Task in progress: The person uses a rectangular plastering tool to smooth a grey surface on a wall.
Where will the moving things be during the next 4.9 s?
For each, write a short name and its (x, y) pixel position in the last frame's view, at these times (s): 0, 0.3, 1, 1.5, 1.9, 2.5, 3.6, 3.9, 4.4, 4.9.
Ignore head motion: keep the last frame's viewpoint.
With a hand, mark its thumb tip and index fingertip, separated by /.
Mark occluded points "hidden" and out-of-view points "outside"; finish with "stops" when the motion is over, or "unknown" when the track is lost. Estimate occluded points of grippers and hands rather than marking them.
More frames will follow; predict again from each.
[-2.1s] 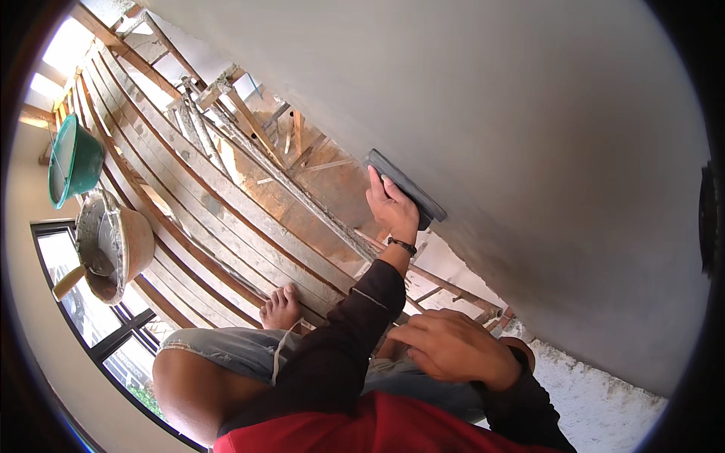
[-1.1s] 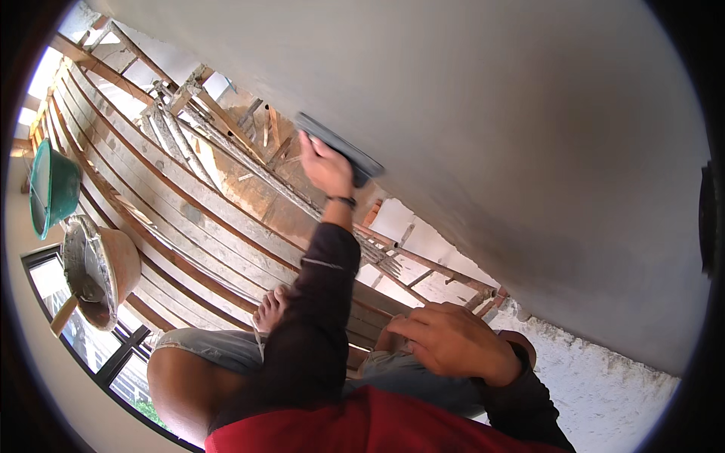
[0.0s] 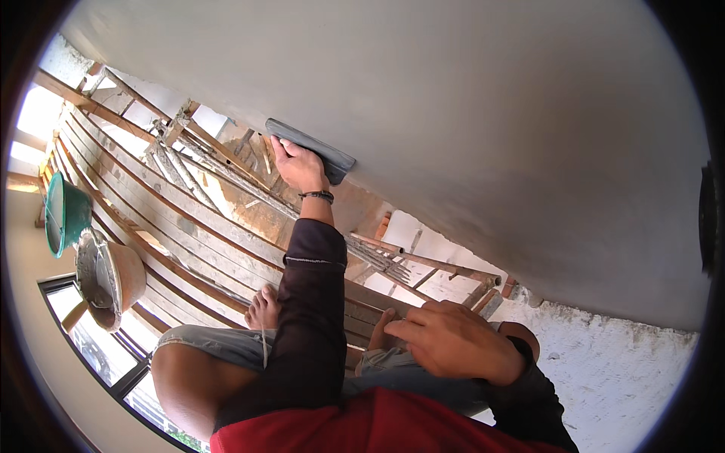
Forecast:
dark grey rectangular plastering float: (313, 148) (438, 192) (422, 168) (451, 192) (311, 85) (293, 57) (269, 35) (344, 104) (345, 111) (334, 95)
left hand: (295, 141)/(280, 137) (423, 194)/(391, 178) (402, 162)/(364, 142) (432, 186)/(398, 162) (277, 71)/(246, 59) (253, 36)/(221, 25) (238, 24)/(209, 10) (318, 94)/(283, 68) (332, 106)/(297, 79) (320, 92)/(283, 63)
right hand: (414, 345)/(396, 331) (401, 347)/(381, 334) (422, 347)/(400, 334) (408, 348)/(385, 340) (424, 348)/(401, 333) (424, 350)/(401, 336) (417, 348)/(397, 333) (404, 346)/(380, 331) (391, 329)/(365, 315) (382, 325)/(359, 310)

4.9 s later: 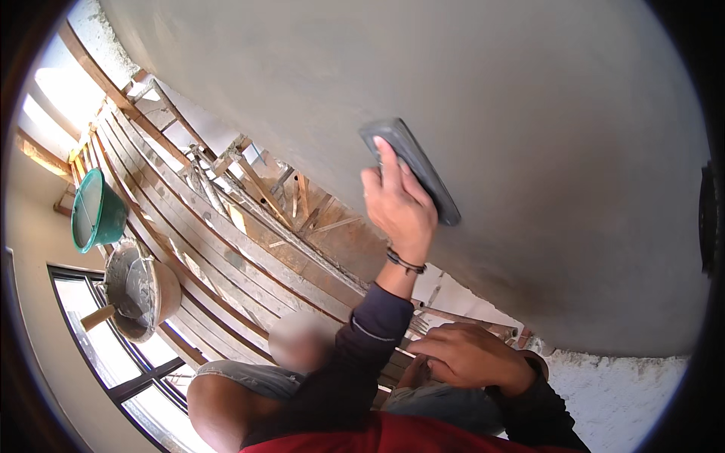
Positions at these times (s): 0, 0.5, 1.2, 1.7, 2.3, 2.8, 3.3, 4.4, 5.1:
dark grey rectangular plastering float: (412, 170) (374, 161) (399, 186) (368, 174) (380, 187) (345, 167) (314, 153) (344, 139) (484, 317)
left hand: (399, 165)/(372, 134) (353, 154)/(328, 134) (379, 177)/(354, 160) (349, 164)/(325, 149) (365, 179)/(341, 163) (319, 156)/(301, 146) (287, 141)/(273, 135) (312, 115)/(290, 102) (474, 325)/(484, 300)
right hand: (434, 360)/(416, 349) (426, 354)/(409, 341) (431, 358)/(413, 345) (425, 349)/(409, 337) (413, 340)/(395, 328) (424, 346)/(407, 333) (421, 347)/(404, 334) (460, 370)/(444, 359) (491, 388)/(477, 375)

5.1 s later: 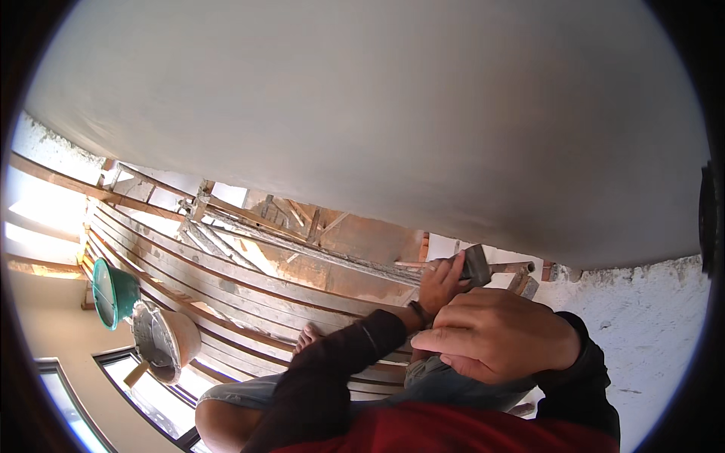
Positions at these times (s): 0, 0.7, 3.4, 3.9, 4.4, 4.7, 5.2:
dark grey rectangular plastering float: (470, 267) (221, 257) (479, 104) (625, 138) (588, 178) (375, 176) (402, 184)
left hand: (464, 278)/(462, 250) (167, 245)/(187, 213) unknown
right hand: (448, 355)/(420, 342) (386, 380)/(381, 374) (495, 107)/(543, 83) (651, 142)/(680, 140) (621, 185)/(647, 185) (367, 181)/(384, 170) (380, 187)/(408, 184)

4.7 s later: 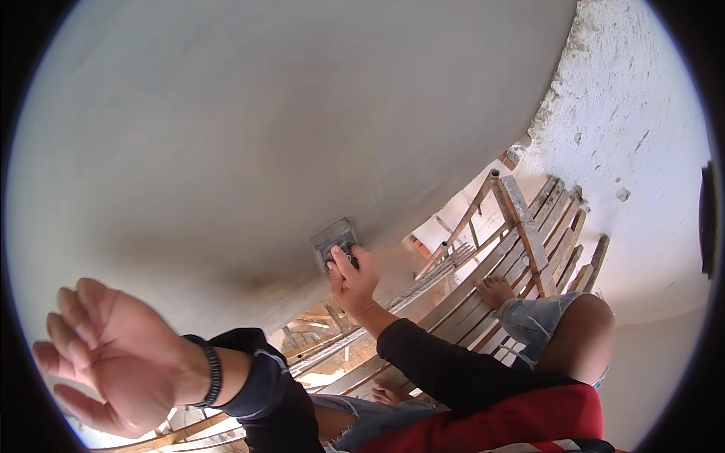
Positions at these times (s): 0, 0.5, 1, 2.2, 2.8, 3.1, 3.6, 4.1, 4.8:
dark grey rectangular plastering float: (336, 246) (356, 232) (395, 203) (340, 226) (324, 231) (439, 80) (373, 112) (281, 218) (232, 105)
left hand: (71, 391)/(51, 356) (465, 361)/(471, 333) (448, 356)/(448, 329) (461, 362)/(469, 333) (455, 360)/(461, 332) (440, 367)/(445, 340) (458, 366)/(466, 338) (460, 380)/(471, 360) (421, 420)/(424, 408)
right hand: (335, 254)/(337, 237) (346, 248)/(359, 228) (401, 199)/(419, 181) (328, 251)/(335, 227) (312, 253)/(316, 228) (460, 53)/(478, 25) (384, 113)/(396, 70) (282, 243)/(273, 216) (251, 102)/(203, 52)

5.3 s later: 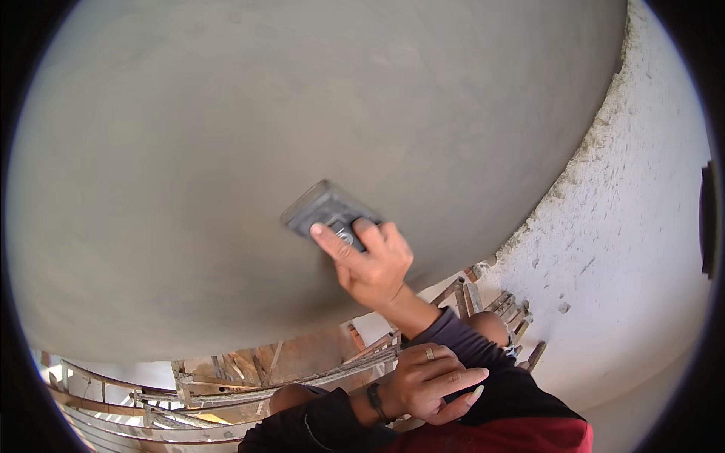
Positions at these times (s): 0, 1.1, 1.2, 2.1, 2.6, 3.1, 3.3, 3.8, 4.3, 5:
dark grey rectangular plastering float: (334, 223) (444, 62) (364, 167) (526, 21) (523, 2) (581, 94) (583, 33) (577, 65) (451, 167) (469, 207)
left hand: (473, 386)/(485, 369) (460, 384)/(469, 368) (463, 384)/(472, 368) (466, 353)/(462, 334) (471, 347)/(467, 331) (478, 343)/(474, 329) (474, 342)/(470, 329) (480, 346)/(476, 333) (517, 351)/(516, 337) (460, 305)/(455, 287)
right hand: (345, 246)/(318, 224) (440, 71)/(444, 24) (360, 195)/(312, 171) (521, 24)/outside outside (599, 79)/(600, 75) (594, 16)/(594, 6) (583, 58)/(585, 43) (444, 189)/(425, 159) (471, 223)/(468, 181)

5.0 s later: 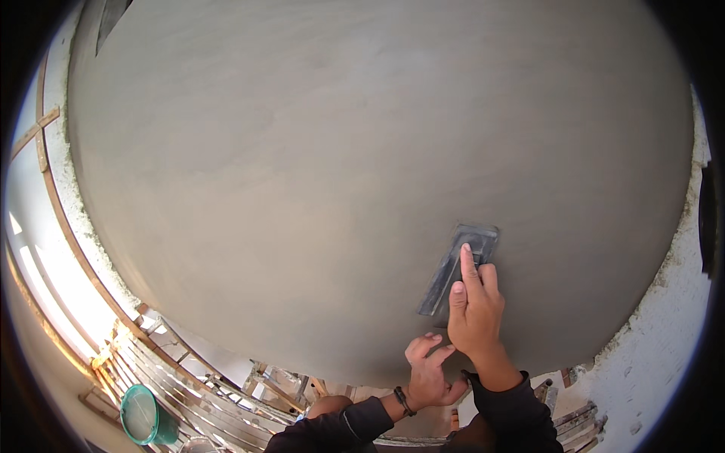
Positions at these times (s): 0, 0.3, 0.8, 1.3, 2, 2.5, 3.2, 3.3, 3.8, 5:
dark grey rectangular plastering float: (458, 272) (456, 273) (428, 257) (232, 70) (241, 126) (252, 77) (285, 128) (321, 227) (233, 76) (349, 128)
left hand: (466, 372)/(452, 346) (461, 316)/(454, 290) (426, 283)/(437, 253) (230, 66)/(219, 45) (225, 113)/(220, 87) (249, 50)/(247, 26) (276, 112)/(275, 81) (310, 228)/(313, 199) (235, 67)/(233, 43) (346, 155)/(348, 124)
right hand: (454, 284)/(463, 250) (480, 297)/(464, 260) (530, 318)/(511, 307) (470, 331)/(463, 327) (442, 337)/(435, 334) (422, 342)/(416, 338) (436, 342)/(430, 339) (434, 344)/(429, 341) (434, 343)/(429, 341) (433, 350)/(428, 345)

